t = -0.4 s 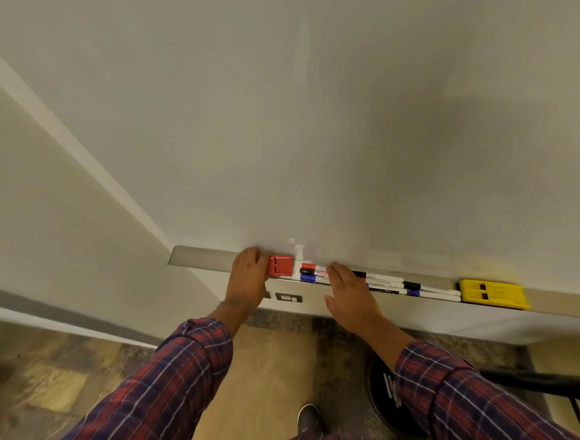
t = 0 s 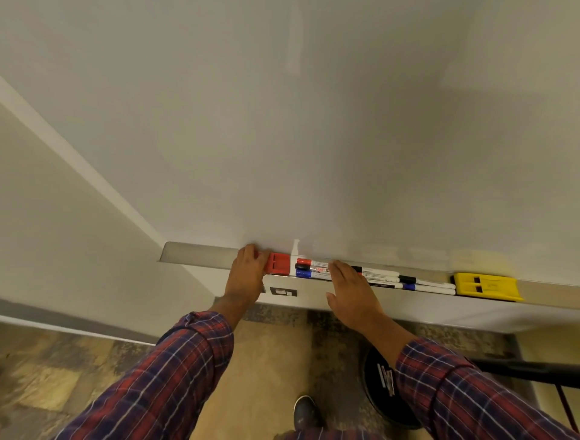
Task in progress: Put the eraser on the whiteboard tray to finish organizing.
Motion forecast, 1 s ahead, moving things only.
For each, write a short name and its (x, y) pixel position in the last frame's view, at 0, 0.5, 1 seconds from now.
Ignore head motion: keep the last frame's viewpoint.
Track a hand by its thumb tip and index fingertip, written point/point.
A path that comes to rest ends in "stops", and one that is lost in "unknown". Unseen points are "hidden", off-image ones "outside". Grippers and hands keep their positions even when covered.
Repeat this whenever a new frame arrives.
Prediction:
left hand: (267, 283)/(268, 253) (271, 278)/(272, 263) (290, 284)/(277, 259)
right hand: (327, 291)/(332, 259) (330, 294)/(335, 263) (332, 296)/(343, 263)

